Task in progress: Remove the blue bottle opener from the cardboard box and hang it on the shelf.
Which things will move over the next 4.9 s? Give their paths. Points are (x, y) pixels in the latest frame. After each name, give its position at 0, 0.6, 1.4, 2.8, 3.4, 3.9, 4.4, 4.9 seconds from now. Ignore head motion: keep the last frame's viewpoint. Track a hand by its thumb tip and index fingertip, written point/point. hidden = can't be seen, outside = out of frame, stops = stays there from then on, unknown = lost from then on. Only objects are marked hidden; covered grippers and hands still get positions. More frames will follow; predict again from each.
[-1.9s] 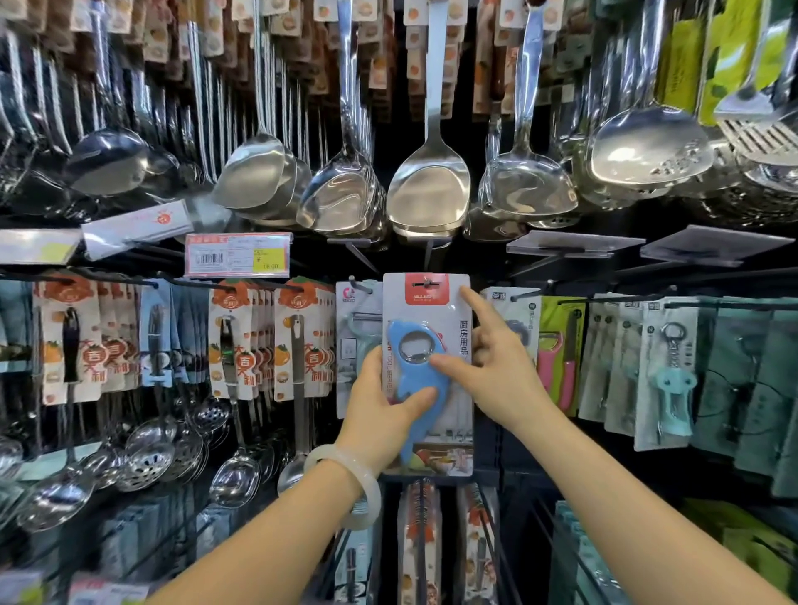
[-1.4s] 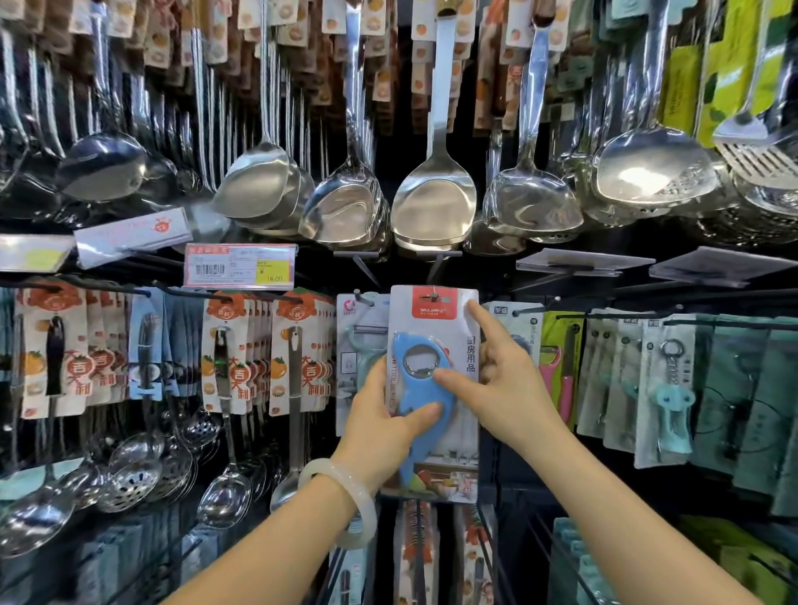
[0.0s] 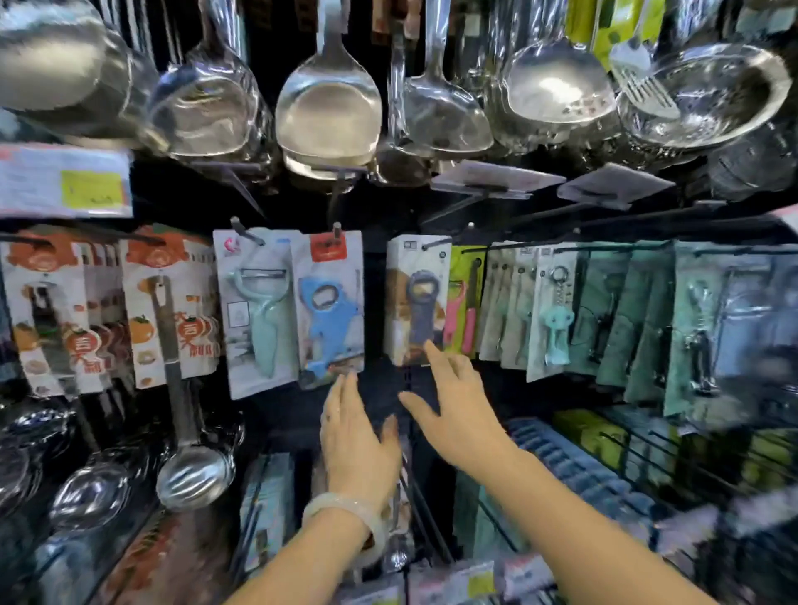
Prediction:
left hand: (390, 408)/(349, 361) outside outside outside outside outside outside outside
right hand: (399, 387)/(425, 331) outside outside outside outside outside outside outside

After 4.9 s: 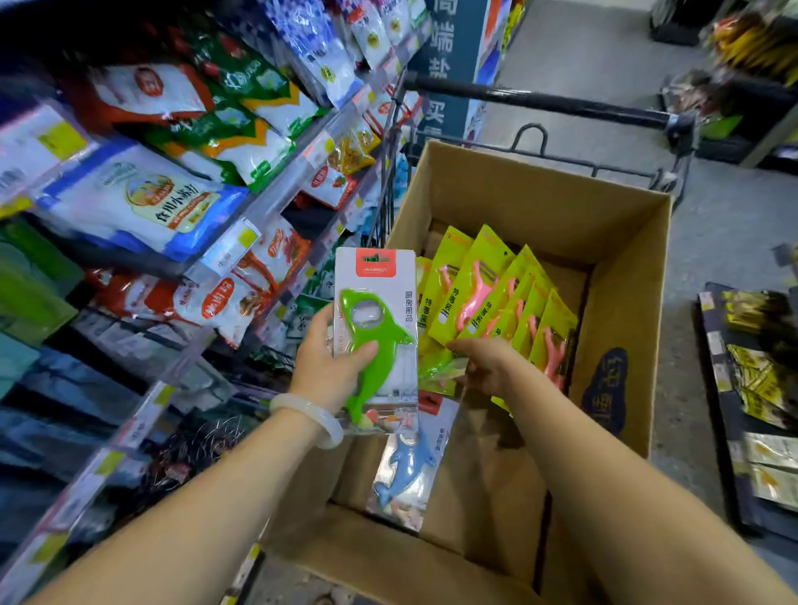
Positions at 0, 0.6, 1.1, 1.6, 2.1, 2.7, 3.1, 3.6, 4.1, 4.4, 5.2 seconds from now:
green dolphin bottle opener pack: (375, 341) (331, 333) outside hidden hidden hidden hidden hidden hidden hidden hidden
green dolphin bottle opener pack: (439, 364) (455, 303) outside hidden hidden hidden hidden hidden hidden hidden hidden
left hand: (375, 344)/(356, 304) (331, 336)/(297, 289) outside unknown
right hand: (445, 350)/(453, 354) (464, 284)/(463, 264) outside unknown

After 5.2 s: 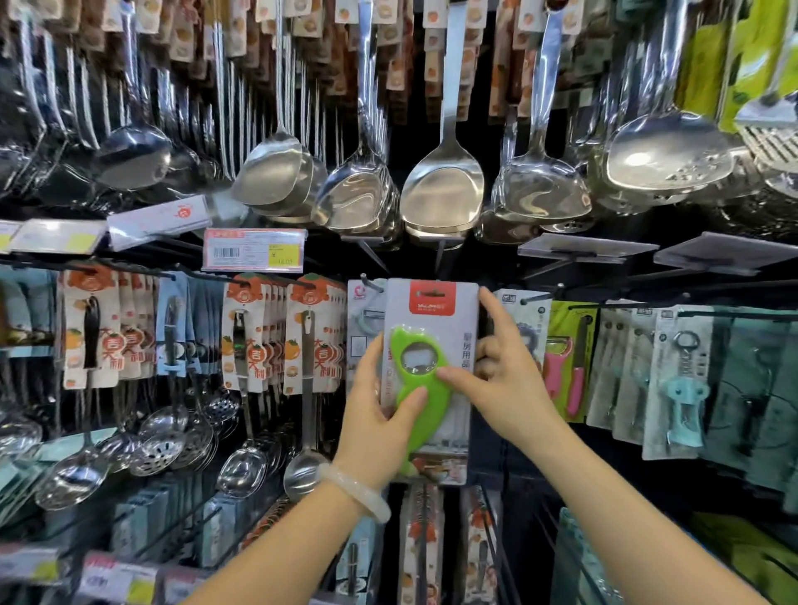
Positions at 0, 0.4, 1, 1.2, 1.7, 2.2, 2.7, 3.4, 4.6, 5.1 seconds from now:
green dolphin bottle opener pack: (426, 380) (433, 374) (433, 385) (427, 379) (432, 351) stops
left hand: (424, 387)/(393, 328) (431, 373)/(396, 313) (427, 365)/(435, 328) (424, 368)/(423, 317) (486, 455)/(454, 397) outside unknown
right hand: (436, 367)/(474, 282) (437, 353)/(476, 271) (439, 342)/(445, 310) (432, 350)/(445, 296) (501, 430)/(536, 380) outside unknown

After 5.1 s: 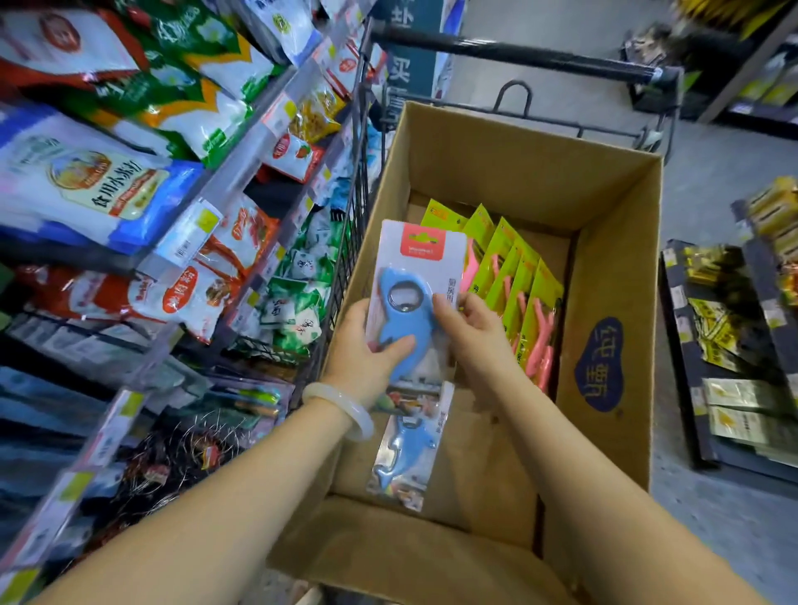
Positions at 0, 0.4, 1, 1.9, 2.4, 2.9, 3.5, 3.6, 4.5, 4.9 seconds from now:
blue dolphin bottle opener pack: (413, 308) (388, 306) (390, 311) outside hidden hidden hidden hidden hidden hidden
blue dolphin bottle opener pack: (410, 447) (410, 440) (420, 450) (193, 431) hidden hidden hidden hidden hidden hidden
left hand: (412, 335)/(393, 298) (386, 328)/(372, 292) (386, 332)/(372, 295) outside unknown
right hand: (432, 296)/(428, 297) (398, 433)/(459, 413) (422, 429)/(429, 419) (233, 343)/(227, 305) unknown

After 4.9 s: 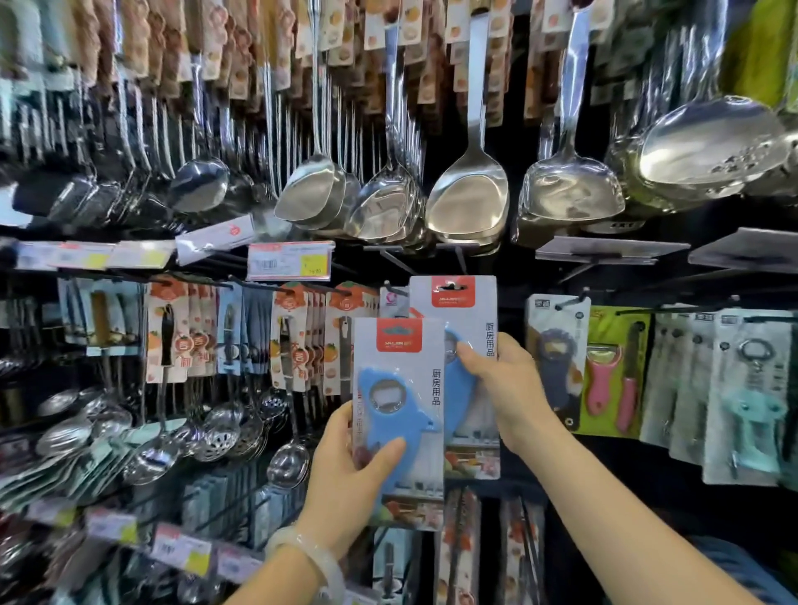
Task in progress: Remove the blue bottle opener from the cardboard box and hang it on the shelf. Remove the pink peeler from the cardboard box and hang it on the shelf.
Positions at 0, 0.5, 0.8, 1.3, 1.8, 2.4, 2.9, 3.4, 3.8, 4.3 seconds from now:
blue dolphin bottle opener pack: (398, 422) (418, 423) (432, 409) (459, 376) (457, 383) (457, 386) (460, 362) (460, 362) hidden hidden
blue dolphin bottle opener pack: (456, 377) (472, 366) (483, 357) hidden hidden hidden hidden hidden hidden hidden
left hand: (401, 443)/(384, 400) (420, 445)/(400, 399) (436, 430)/(419, 387) (465, 388)/(448, 345) (460, 391)/(449, 346) (452, 379)/(442, 370) (461, 424)/(415, 369) outside unknown
right hand: (459, 343)/(457, 332) (462, 343)/(479, 347) (454, 375)/(473, 334) (468, 364)/(491, 295) (461, 362)/(483, 291) (458, 349)/(472, 295) (478, 395)/(500, 359) outside unknown

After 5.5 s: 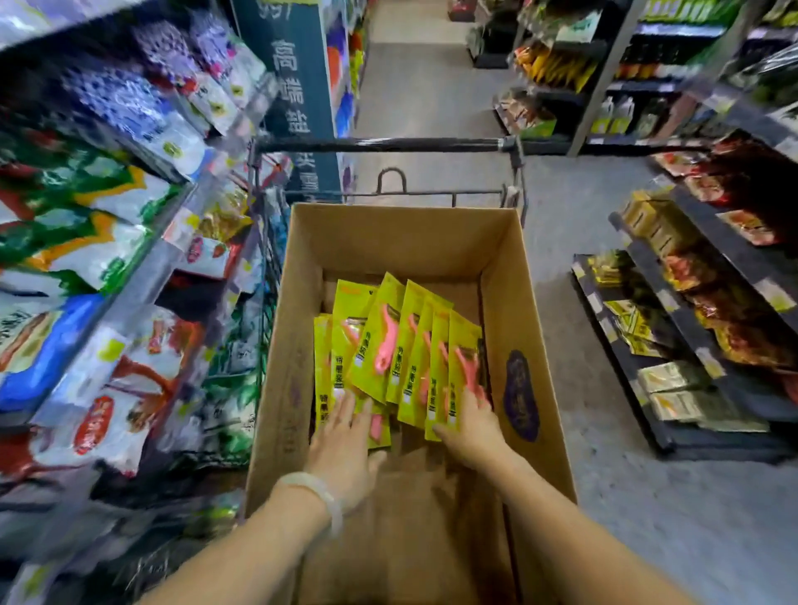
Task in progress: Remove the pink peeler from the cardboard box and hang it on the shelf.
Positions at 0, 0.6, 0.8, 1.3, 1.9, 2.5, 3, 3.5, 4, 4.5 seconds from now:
pink peeler and knife pack: (463, 368) (422, 367) (383, 336) (338, 339) (349, 373) (306, 380) outside hidden hidden hidden
pink peeler and knife pack: (439, 372) (439, 372) (439, 372) (439, 372) (444, 368) (393, 298) hidden hidden hidden hidden
left hand: (386, 439)/(368, 384) (399, 391)/(371, 363) (386, 334)/(358, 340) (359, 336)/(312, 327) (364, 375)/(325, 356) (318, 381)/(258, 350) unknown
right hand: (423, 417)/(459, 357) (400, 396)/(442, 366) (361, 395)/(397, 344) (400, 369)/(418, 338) (407, 391)/(452, 380) (357, 347)/(397, 297) unknown

